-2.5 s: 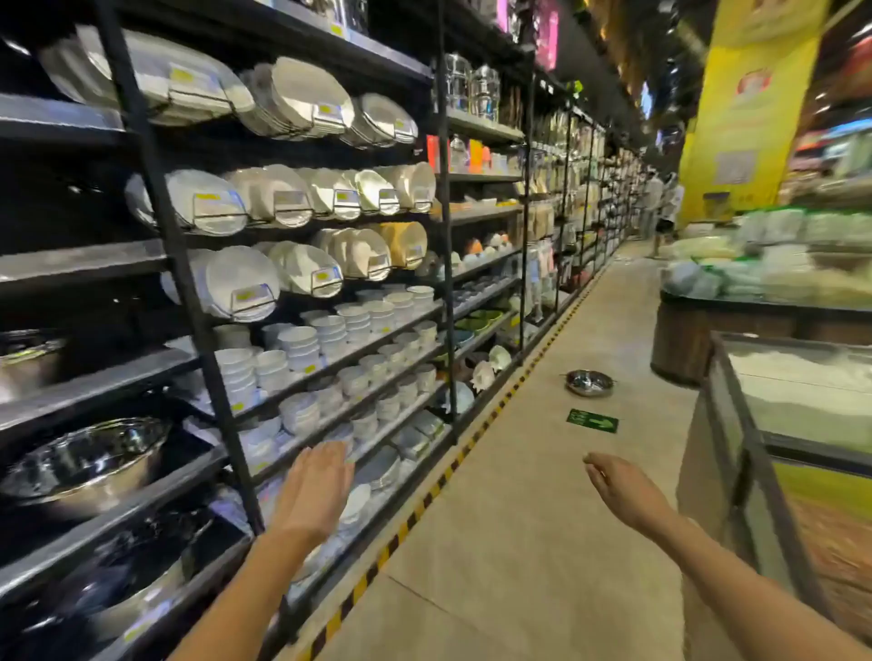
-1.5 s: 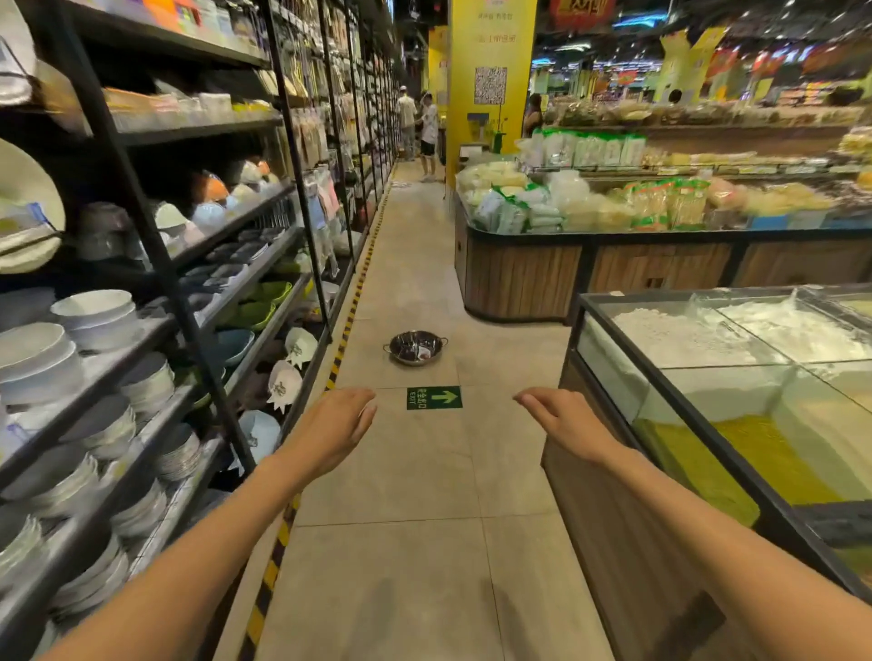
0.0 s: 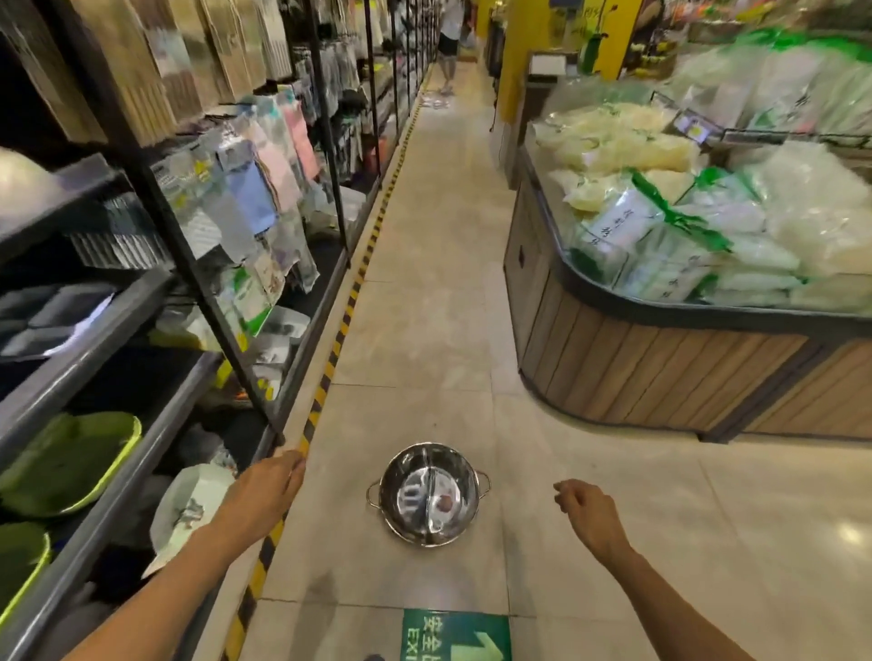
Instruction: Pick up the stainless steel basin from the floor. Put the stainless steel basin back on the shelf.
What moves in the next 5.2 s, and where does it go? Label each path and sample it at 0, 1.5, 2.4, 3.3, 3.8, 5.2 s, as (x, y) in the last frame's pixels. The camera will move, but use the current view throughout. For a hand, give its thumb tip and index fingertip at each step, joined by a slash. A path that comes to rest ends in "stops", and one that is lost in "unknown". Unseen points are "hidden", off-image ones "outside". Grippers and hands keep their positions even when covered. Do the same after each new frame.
divided stainless steel basin with two handles: (428, 493) (427, 500) (414, 336) (285, 382) outside hidden
left hand: (304, 462)/(305, 464) (381, 497)/(379, 489) (339, 358)/(333, 334) (184, 480)/(140, 443) unknown
right hand: (568, 492)/(553, 495) (472, 505)/(468, 500) (487, 341)/(484, 326) (385, 343)/(369, 327) outside/(112, 649) unknown

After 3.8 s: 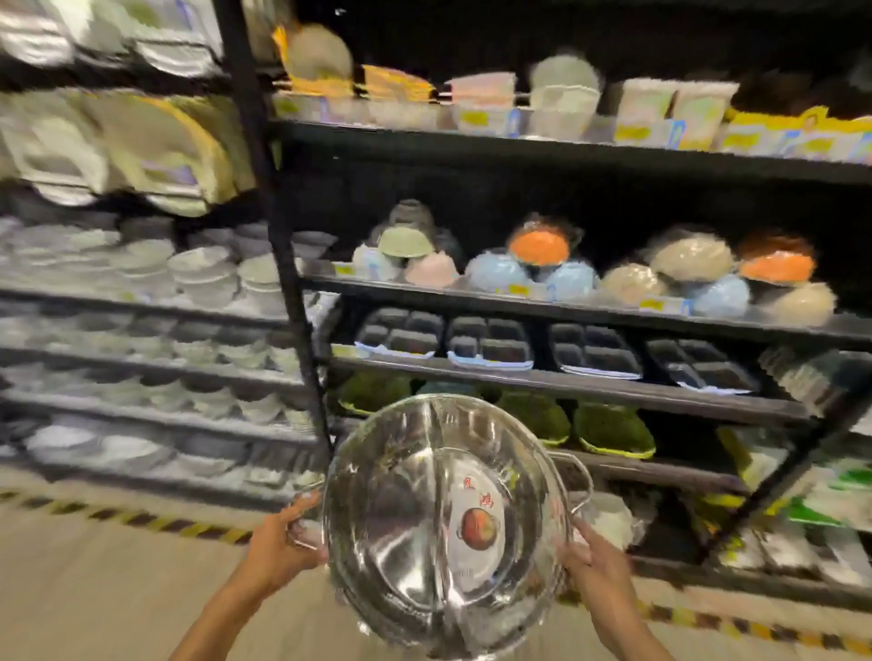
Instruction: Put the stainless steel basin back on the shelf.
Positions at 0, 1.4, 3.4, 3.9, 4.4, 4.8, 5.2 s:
divided stainless steel basin with two handles: (444, 525) outside hidden hidden hidden outside outside
left hand: (326, 561)/(329, 502) outside unknown
right hand: (559, 544)/(561, 511) outside unknown

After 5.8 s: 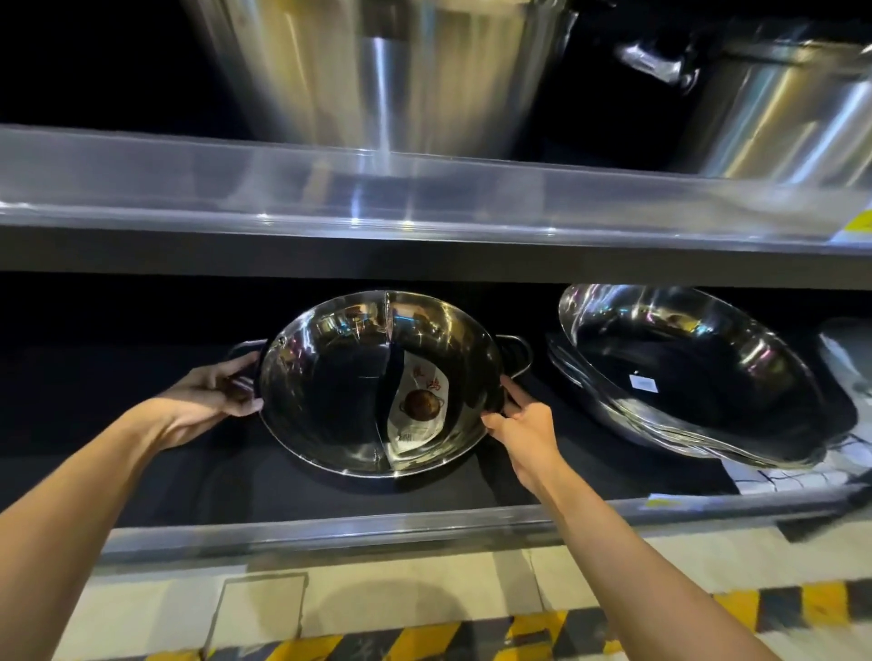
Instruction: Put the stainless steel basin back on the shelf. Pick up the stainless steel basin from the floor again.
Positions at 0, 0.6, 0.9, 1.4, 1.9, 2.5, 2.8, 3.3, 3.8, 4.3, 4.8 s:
divided stainless steel basin with two handles: (381, 383) (403, 372) (405, 372) (410, 387) stops
left hand: (253, 408)/(265, 362) (288, 394)/(285, 348) (288, 395)/(284, 352) (153, 475)/(147, 453) unknown
right hand: (480, 422)/(498, 380) (501, 413)/(516, 373) (501, 411)/(512, 373) (492, 427)/(485, 414) unknown

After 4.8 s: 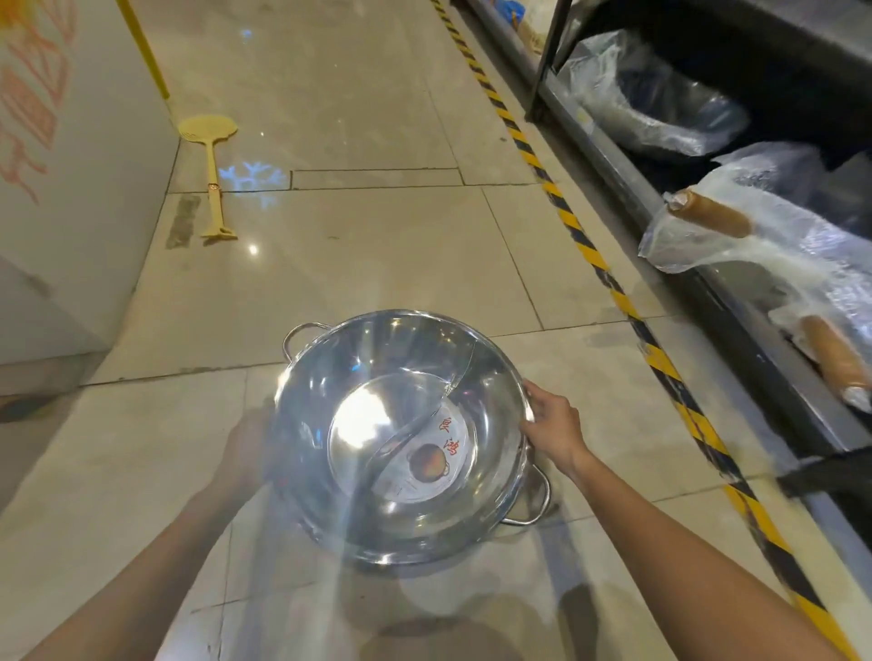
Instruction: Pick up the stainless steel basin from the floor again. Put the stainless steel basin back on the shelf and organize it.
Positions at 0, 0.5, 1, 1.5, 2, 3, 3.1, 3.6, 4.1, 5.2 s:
divided stainless steel basin with two handles: (401, 436) (671, 253) hidden hidden hidden outside outside outside outside outside
left hand: (301, 428)/(290, 416) (555, 1)/(459, 110) unknown
right hand: (510, 419)/(509, 379) outside unknown

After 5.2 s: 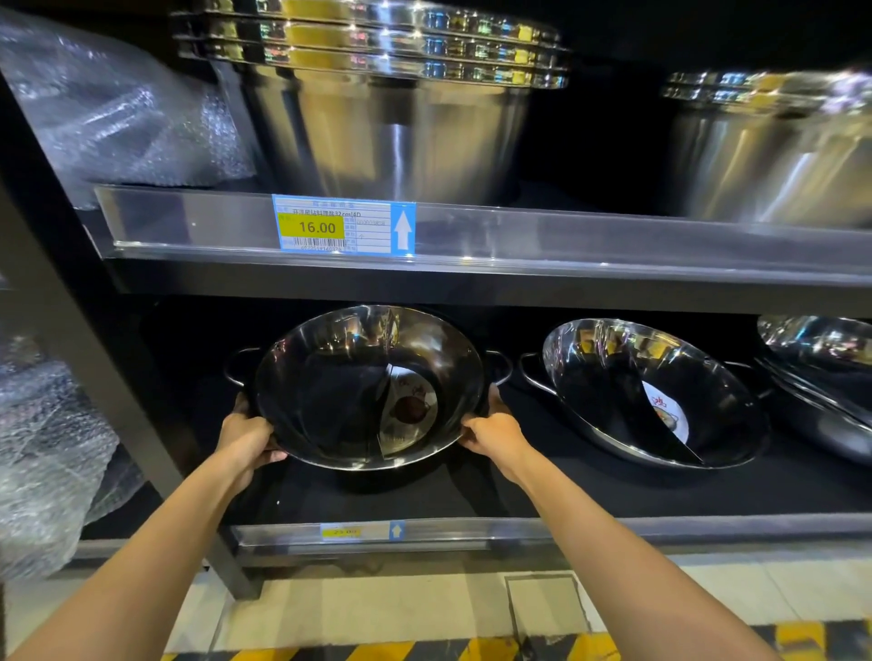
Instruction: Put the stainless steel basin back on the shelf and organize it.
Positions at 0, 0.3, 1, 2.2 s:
left hand: (264, 430)/(269, 400) (268, 431)/(264, 399) (587, 435)/(548, 413) (608, 430)/(574, 385)
right hand: (463, 425)/(490, 382) (463, 420)/(488, 381) (800, 456)/(810, 440) (751, 422)/(760, 400)

